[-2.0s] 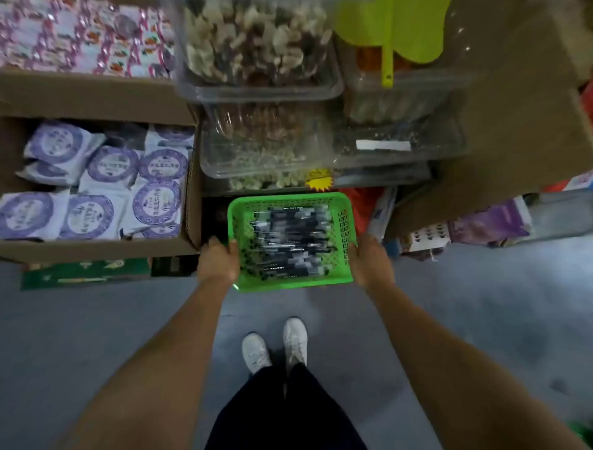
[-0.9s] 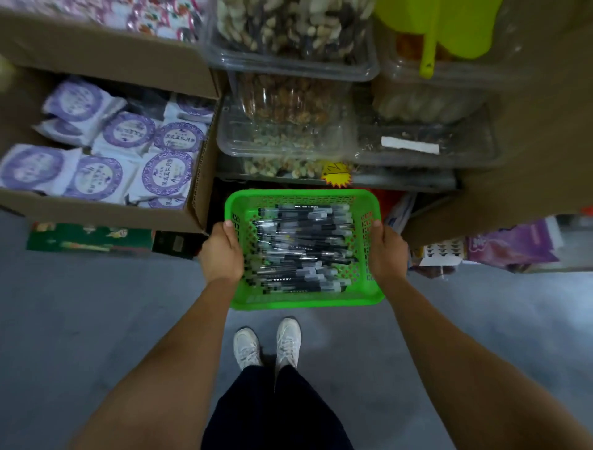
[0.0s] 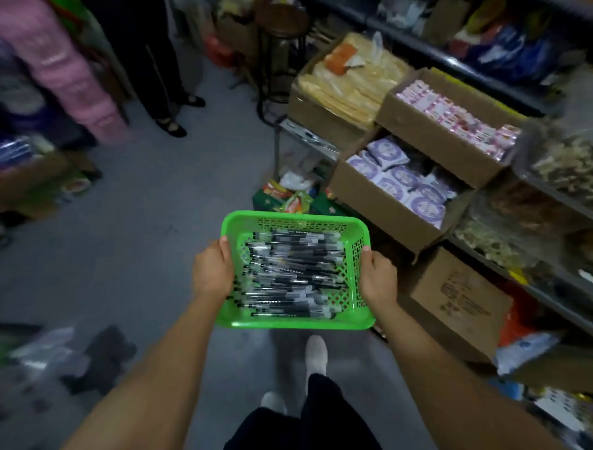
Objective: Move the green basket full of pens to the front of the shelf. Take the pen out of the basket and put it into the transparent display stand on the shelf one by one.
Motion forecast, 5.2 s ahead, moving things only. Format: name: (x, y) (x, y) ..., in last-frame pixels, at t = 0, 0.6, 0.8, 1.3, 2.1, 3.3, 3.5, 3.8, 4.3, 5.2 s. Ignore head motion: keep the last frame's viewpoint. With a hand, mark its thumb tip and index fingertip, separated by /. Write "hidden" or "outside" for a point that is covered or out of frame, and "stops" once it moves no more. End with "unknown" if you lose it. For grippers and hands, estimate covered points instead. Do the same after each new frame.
green plastic basket of pens: (296, 270) (165, 108) (150, 70) outside outside outside outside outside outside outside
left hand: (220, 234)/(222, 254) (119, 122)/(127, 143) (116, 87)/(123, 110) (151, 1)/(153, 23) outside outside outside outside outside outside/(233, 1)
right hand: (367, 246)/(363, 270) (246, 119)/(245, 138) (232, 91)/(231, 111) (241, 40)/(232, 53) outside outside outside outside outside outside

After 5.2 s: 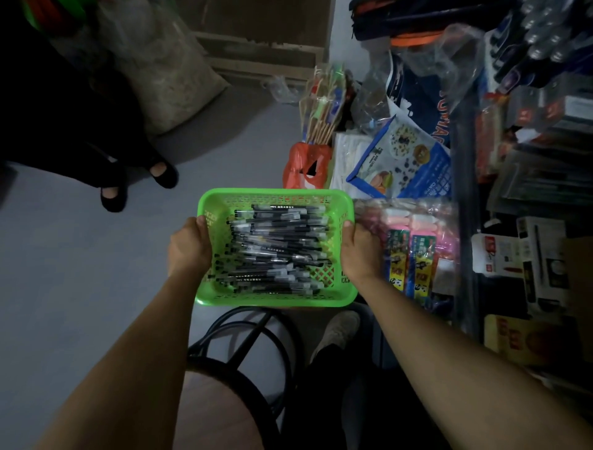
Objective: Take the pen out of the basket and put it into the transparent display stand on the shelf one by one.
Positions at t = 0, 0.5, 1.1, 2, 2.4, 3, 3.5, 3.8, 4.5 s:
bunch of black pens: hidden hidden hidden (285, 233) (283, 230) (320, 209) outside hidden hidden
left hand: (200, 215)/(198, 231) (215, 224)/(206, 205) (277, 230)/(278, 207) (278, 249)/(271, 222) (279, 243)/(273, 227) (312, 224)/(304, 200) outside unknown
right hand: (347, 214)/(340, 239) (349, 231)/(354, 245) (369, 229)/(363, 216) (349, 238)/(343, 229) (355, 241)/(347, 232) (434, 232)/(422, 213) unknown

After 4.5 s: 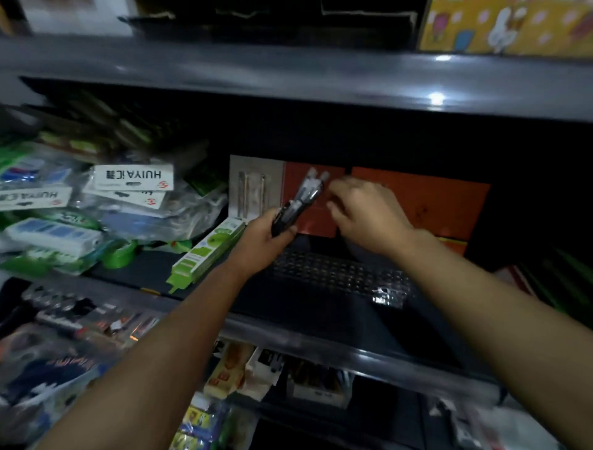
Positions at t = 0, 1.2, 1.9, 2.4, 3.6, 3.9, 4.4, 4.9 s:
bunch of black pens: (293, 209) (322, 263) (353, 250) (358, 244) (358, 254) (360, 257) (342, 245) (360, 252)
black pen with clear cap: hidden (409, 250) (430, 260) (426, 256) (411, 266) stops
black pen with clear cap: hidden hidden hidden hidden hidden (374, 251) (396, 247) (414, 252)
left hand: (295, 227)/(292, 220) (322, 286)/(321, 272) (354, 265)/(354, 254) (359, 260)/(359, 248) (367, 271)/(367, 269) (368, 276)/(369, 276) (340, 262)/(339, 259) (357, 267)/(356, 260)
right hand: (329, 201)/(328, 191) (457, 209)/(440, 213) (454, 231)/(447, 227) (452, 228)/(440, 227) (382, 243)/(381, 241) (385, 249)/(390, 250) (435, 211)/(431, 214) (435, 223)/(430, 222)

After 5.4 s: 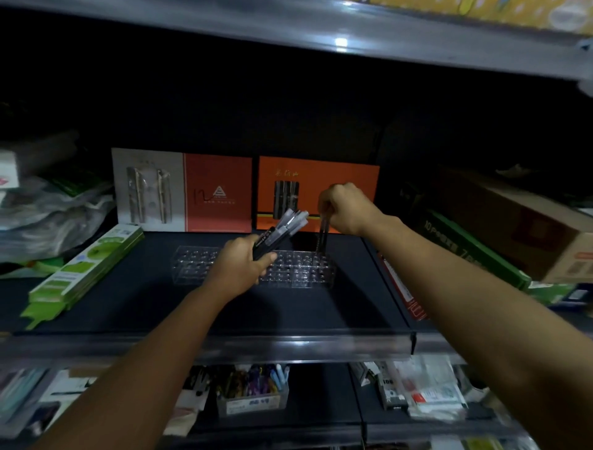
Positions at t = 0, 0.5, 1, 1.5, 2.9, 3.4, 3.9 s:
bunch of black pens: (274, 236) (266, 231) (259, 238) (246, 236) (257, 238) (253, 232) (233, 236)
black pen with clear cap: hidden hidden (271, 233) (301, 202) (309, 238) (301, 237) (301, 237)
black pen with clear cap: hidden hidden hidden hidden hidden (264, 227) (265, 213)
left hand: (273, 252)/(271, 249) (269, 248)/(269, 246) (261, 257)/(261, 249) (246, 254)/(245, 247) (257, 254)/(256, 256) (256, 250)/(253, 253) (237, 251)/(238, 249)
right hand: (335, 216)/(324, 216) (307, 202)/(303, 199) (293, 201)/(291, 205) (325, 166)/(320, 167) (321, 214)/(312, 218) (277, 210)/(274, 207) (290, 179)/(291, 185)

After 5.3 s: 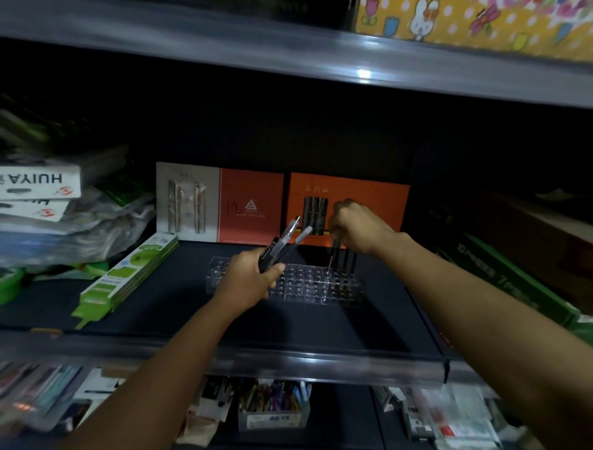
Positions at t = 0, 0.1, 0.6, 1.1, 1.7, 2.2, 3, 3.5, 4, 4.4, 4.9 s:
bunch of black pens: (277, 250) (277, 248) (270, 247) (253, 239) (265, 237) (266, 238) (263, 240) (264, 248) (249, 243) (247, 237) (266, 236)
black pen with clear cap: (293, 246) (292, 246) (287, 242) (286, 224) (327, 240) (325, 244) (317, 250) stops
black pen with silver tip: (284, 238) (283, 238) (278, 232) (260, 226) (273, 226) (273, 226) (271, 227) (272, 239) (277, 218) (304, 230) (313, 240)
black pen with clear cap: hidden hidden hidden hidden hidden hidden hidden hidden hidden (258, 227) (277, 226)
left hand: (281, 263)/(278, 267) (280, 263)/(277, 268) (282, 257)/(282, 258) (267, 253)/(265, 257) (277, 249)/(275, 254) (277, 250)/(275, 254) (276, 253)/(276, 259) (278, 259)/(279, 264) (265, 255)/(260, 261) (258, 249)/(253, 255) (277, 248)/(273, 253)
right hand: (336, 231)/(335, 234) (335, 232)/(333, 236) (302, 220)/(299, 219) (312, 186)/(313, 192) (349, 210)/(340, 215) (344, 215)/(334, 219) (317, 224)/(312, 218) (288, 217)/(285, 212) (307, 187)/(302, 189) (329, 194)/(318, 195) (334, 208)/(320, 211)

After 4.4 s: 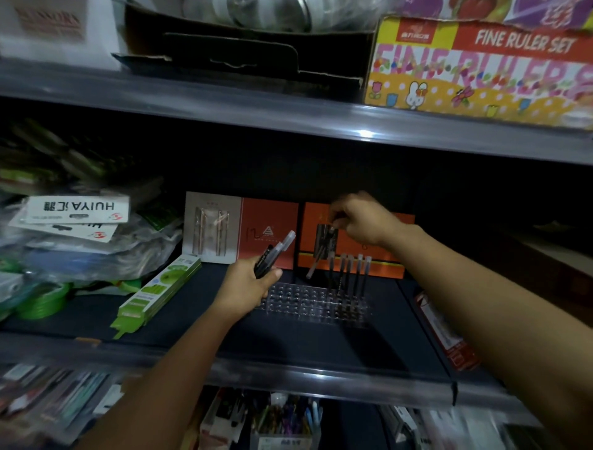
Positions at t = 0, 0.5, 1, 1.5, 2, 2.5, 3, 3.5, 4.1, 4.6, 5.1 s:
bunch of black pens: (270, 259) (285, 259) (286, 261) (283, 262) (279, 258) (270, 263) (270, 261) stops
black pen with silver tip: (320, 253) (327, 263) (329, 264) (326, 272) stops
black pen with clear cap: (279, 251) (295, 250) (294, 252) (292, 253) (288, 247) (294, 244) (317, 250) (318, 264) (318, 267) (318, 272) (318, 272)
left hand: (279, 270)/(274, 275) (295, 270)/(291, 274) (294, 272)/(291, 277) (291, 272)/(287, 277) (289, 266)/(286, 276) (281, 267)/(280, 280) (280, 265)/(280, 276) stops
right hand: (342, 223)/(332, 223) (346, 235)/(333, 238) (343, 237)/(338, 241) (336, 251)/(333, 259) (310, 237)/(301, 226) (308, 224)/(307, 228) (339, 223)/(327, 225) (336, 239)/(325, 241) (331, 243)/(323, 248) (326, 250)/(322, 256) (297, 245)/(292, 237)

